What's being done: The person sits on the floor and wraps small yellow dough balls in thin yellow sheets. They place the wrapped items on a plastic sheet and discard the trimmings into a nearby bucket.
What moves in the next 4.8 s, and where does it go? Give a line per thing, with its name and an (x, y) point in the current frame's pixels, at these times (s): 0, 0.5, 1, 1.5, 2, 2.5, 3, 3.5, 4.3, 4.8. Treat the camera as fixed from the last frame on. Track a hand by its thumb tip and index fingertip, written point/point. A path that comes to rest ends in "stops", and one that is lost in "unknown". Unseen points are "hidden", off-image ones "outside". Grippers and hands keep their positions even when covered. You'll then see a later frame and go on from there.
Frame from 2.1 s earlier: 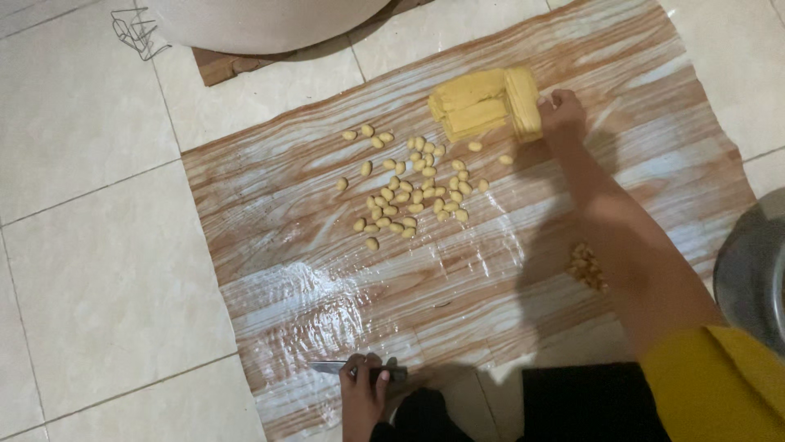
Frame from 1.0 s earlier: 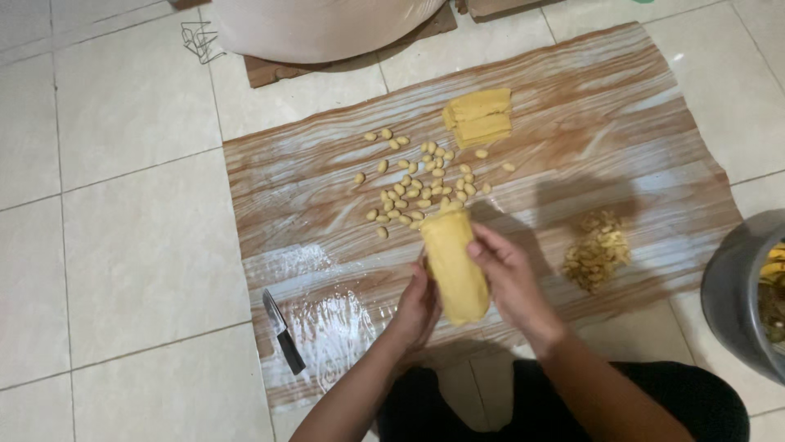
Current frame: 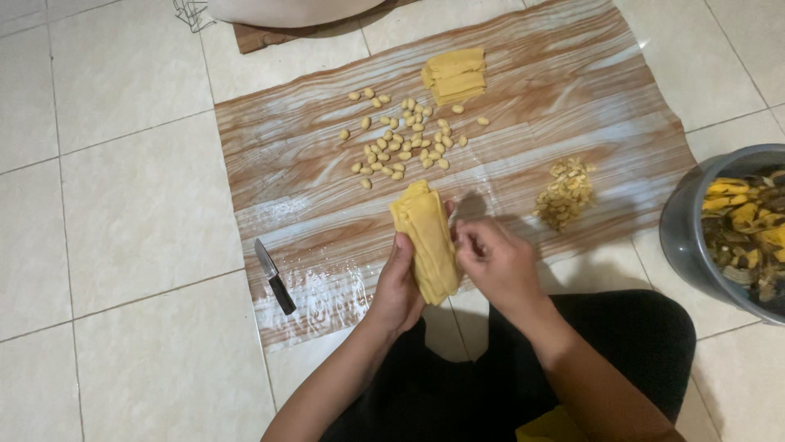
left hand: (398, 232)/(434, 201) (401, 230)/(434, 201) (397, 224)/(431, 201) (403, 222)/(428, 204) (407, 228)/(424, 211) (401, 225)/(424, 213) (389, 219)/(426, 205) (410, 220)/(402, 197) (421, 234)/(436, 225) (399, 238)/(416, 231)
right hand: (457, 243)/(459, 232) (459, 250)/(458, 240) (455, 248)/(457, 240) (459, 232)/(457, 224) (446, 227)/(453, 207) (460, 218)/(461, 215) (447, 252)/(444, 249) (458, 241)/(463, 237) (479, 221)/(439, 233) (473, 227)/(460, 222)

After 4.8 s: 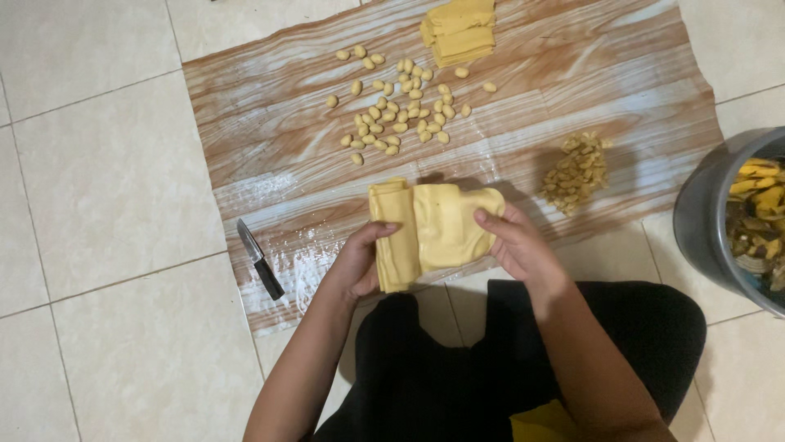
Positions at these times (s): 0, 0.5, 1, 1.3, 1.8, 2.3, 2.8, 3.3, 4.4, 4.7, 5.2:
folded yellow dough sheet: (428, 231) (447, 228) (432, 207) (426, 217) (421, 227) (418, 229) (397, 231) (381, 226) (378, 214) (382, 217) (381, 221)
left hand: (394, 226)/(413, 213) (375, 222)/(392, 211) (385, 203)/(388, 188) (364, 212)/(378, 206) (371, 227)/(380, 211) (380, 232)/(383, 213) (365, 224)/(356, 202) (317, 228)/(323, 194) (304, 210)/(319, 201) (313, 215)/(325, 205) (318, 219)/(325, 208)
right hand: (476, 213)/(461, 205) (524, 206)/(515, 192) (494, 202)/(495, 185) (510, 220)/(506, 195) (479, 239)/(487, 206) (436, 218)/(441, 190) (369, 225)/(382, 208) (338, 214)/(340, 195) (344, 226)/(350, 230) (347, 243)/(348, 244) (334, 259)/(332, 258)

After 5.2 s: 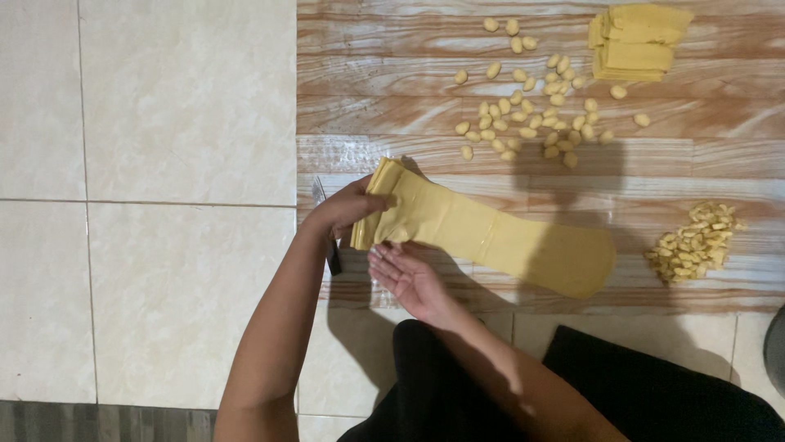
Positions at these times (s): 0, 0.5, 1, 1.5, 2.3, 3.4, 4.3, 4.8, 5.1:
folded yellow dough sheet: (461, 225) (451, 232) (444, 228) (421, 215) (398, 202) (488, 255) (506, 260) (516, 252) (514, 252)
left hand: (392, 203)/(397, 185) (387, 206)/(385, 178) (370, 199)/(363, 167) (363, 185)/(357, 141) (307, 166)/(325, 152) (395, 256)/(409, 220) (449, 245)/(461, 222) (523, 219)/(534, 210) (522, 218)/(531, 209)
right hand: (399, 253)/(396, 251) (390, 195)/(405, 165) (384, 198)/(392, 176) (365, 183)/(364, 162) (356, 173)/(359, 164) (503, 250)/(508, 230) (524, 226)/(525, 223) (535, 228)/(544, 223) (529, 226)/(539, 222)

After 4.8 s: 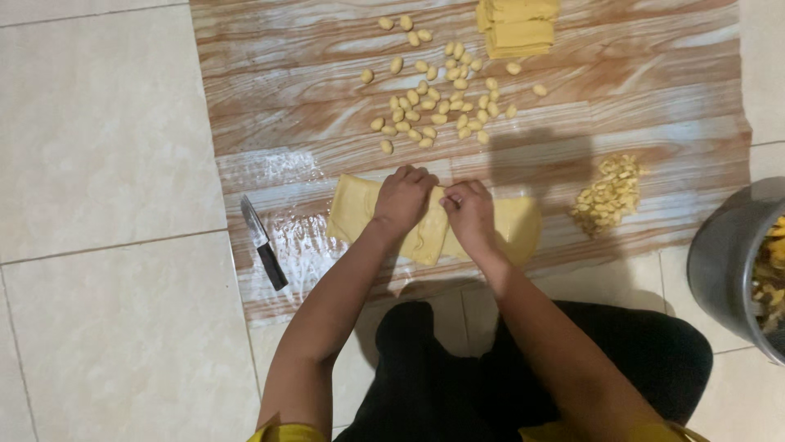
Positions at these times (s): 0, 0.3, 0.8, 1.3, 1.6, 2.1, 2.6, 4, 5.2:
folded yellow dough sheet: (429, 223) (428, 225) (424, 222) (429, 224) (425, 217) (426, 218) (422, 219) (424, 219) (411, 220)
left hand: (427, 191)/(435, 182) (428, 191)/(434, 182) (425, 210)/(439, 197) (404, 208)/(426, 187) (442, 260)/(438, 211) (425, 227)/(427, 201) (462, 241)/(458, 213) (485, 229)/(489, 213) (361, 191)/(358, 168)
right hand: (442, 199)/(448, 193) (438, 199)/(445, 194) (428, 216)/(436, 207) (445, 226)/(445, 226) (474, 218)/(478, 218) (438, 213)/(442, 204) (447, 249)/(451, 247) (481, 257)/(484, 239) (445, 243)/(411, 223)

